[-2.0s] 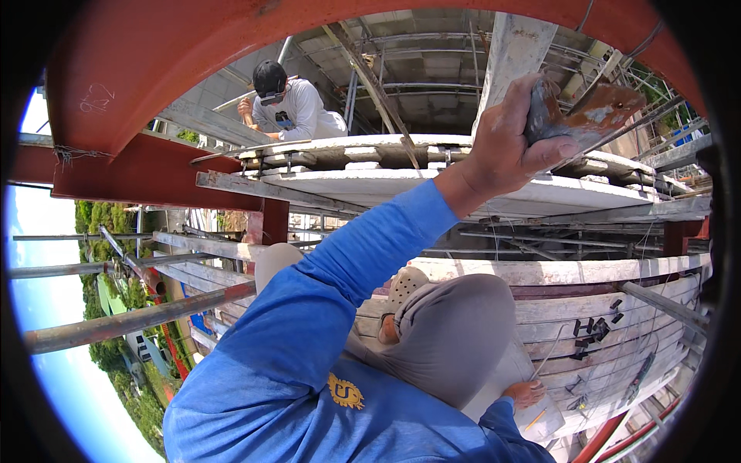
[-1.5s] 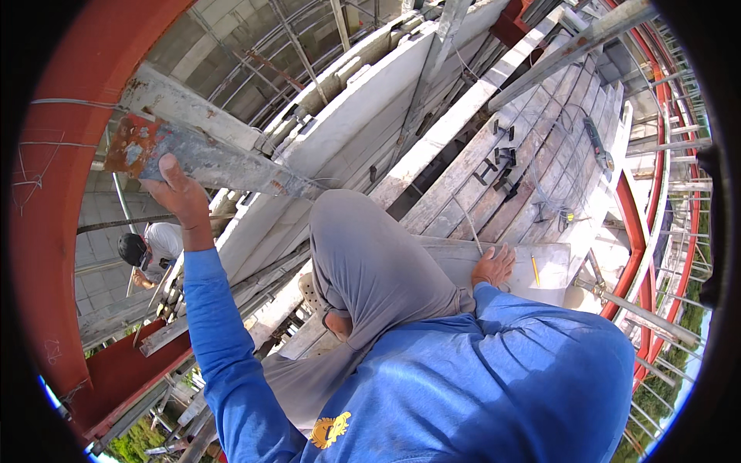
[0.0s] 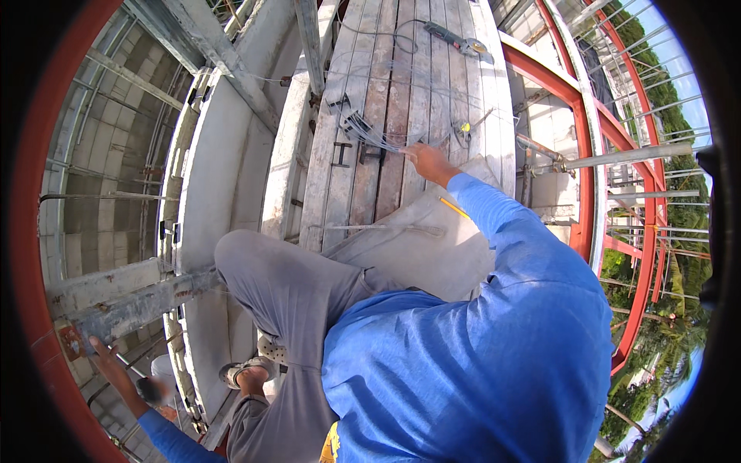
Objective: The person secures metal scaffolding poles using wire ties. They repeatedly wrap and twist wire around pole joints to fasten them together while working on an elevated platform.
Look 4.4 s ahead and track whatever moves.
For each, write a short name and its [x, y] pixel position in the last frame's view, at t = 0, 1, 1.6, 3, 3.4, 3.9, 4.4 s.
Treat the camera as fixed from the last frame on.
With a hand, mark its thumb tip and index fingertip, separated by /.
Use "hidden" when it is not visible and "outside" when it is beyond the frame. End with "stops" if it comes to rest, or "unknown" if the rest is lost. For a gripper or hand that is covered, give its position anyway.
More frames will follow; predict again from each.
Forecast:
doubled length of tie wire: [368, 131] [416, 140] [383, 53] [387, 46] [354, 44] [265, 96] [267, 127]
left hand: [92, 338]/[94, 336] [190, 360]/[190, 356] [205, 347]/[208, 353] [189, 338]/[192, 336] [193, 313]/[185, 293] [276, 128]/[296, 130] [217, 169]/[236, 167]
right hand: [412, 155]/[407, 148] [458, 127]/[460, 124] [421, 36]/[425, 32] outside outside [283, 110]/[285, 91] [389, 144]/[393, 138]

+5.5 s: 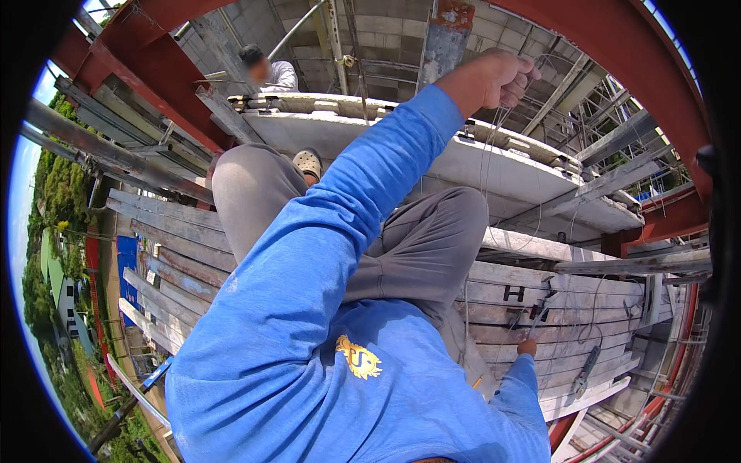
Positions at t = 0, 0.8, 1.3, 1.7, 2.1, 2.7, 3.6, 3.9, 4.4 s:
doubled length of tie wire: [496, 130] [506, 12] [295, 16] [273, 19] [238, 34] [205, 45] [225, 74] [250, 62] [264, 78]
left hand: [533, 67]/[541, 82] [461, 6]/[468, 27] [196, 46]/[214, 50] [199, 113]/[209, 114] [186, 146]/[196, 144] [173, 155]/[188, 152] [190, 92]/[194, 92] [224, 76]/[228, 76] [230, 90]/[235, 89]
right hand: [522, 340]/[525, 344] [542, 124]/[556, 117] [375, 62]/[367, 68] [400, 59]/[391, 63] [359, 88]/[353, 91] [354, 62]/[351, 66] [275, 64]/[277, 62] [283, 52]/[285, 51] [303, 78]/[305, 79]

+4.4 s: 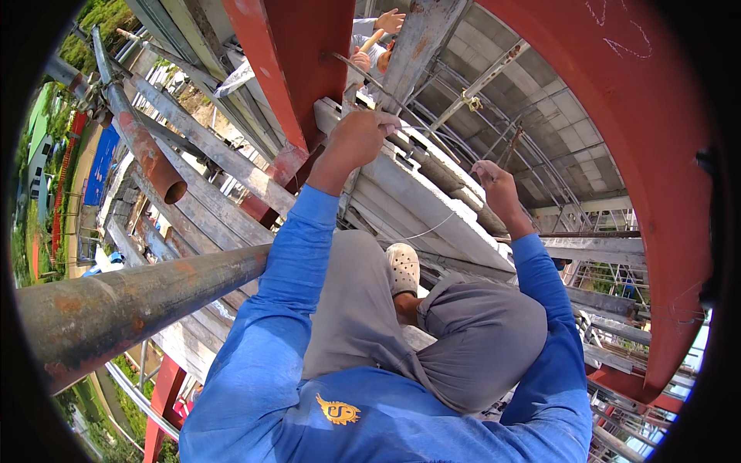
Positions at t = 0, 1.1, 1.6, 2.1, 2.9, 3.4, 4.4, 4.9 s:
doubled length of tie wire: [440, 137] [383, 122] [387, 167] [398, 168] [317, 103] [332, 80] [347, 75] [360, 86]
left hand: [392, 126]/[395, 124] [325, 146]/[326, 144] [345, 160]/[345, 160] [355, 165]/[358, 164] [277, 110]/[275, 112] [284, 95]/[281, 96] [326, 88]/[326, 93] [329, 125]/[327, 119]
right hand: [481, 171]/[478, 169] [414, 73]/[405, 76] [378, 71]/[370, 73] [376, 72]/[369, 73] [389, 77]/[384, 76] [388, 73]/[380, 76] [387, 69]/[382, 65] [414, 96]/[411, 94]

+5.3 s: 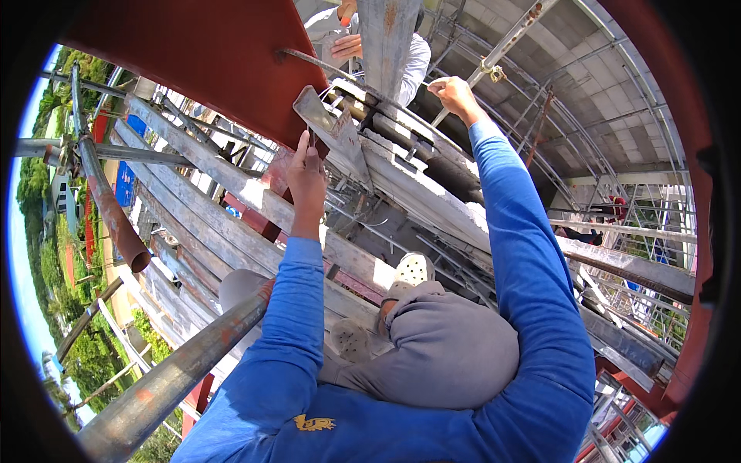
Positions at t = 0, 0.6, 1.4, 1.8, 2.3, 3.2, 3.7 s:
doubled length of tie wire: [361, 76] [380, 88] [409, 89] [405, 88] [389, 99] [394, 103] [386, 102]
left hand: [315, 150]/[309, 134] [329, 154]/[330, 145] [325, 153]/[327, 150] [324, 149]/[329, 143] [316, 149]/[316, 138] [320, 164]/[327, 169] [334, 190]/[344, 193]
right hand: [435, 90]/[429, 88] [448, 117]/[448, 121] [477, 145]/[478, 152] [471, 165]/[471, 168] [436, 186]/[434, 188] [433, 192]/[433, 193] [424, 195]/[423, 195]

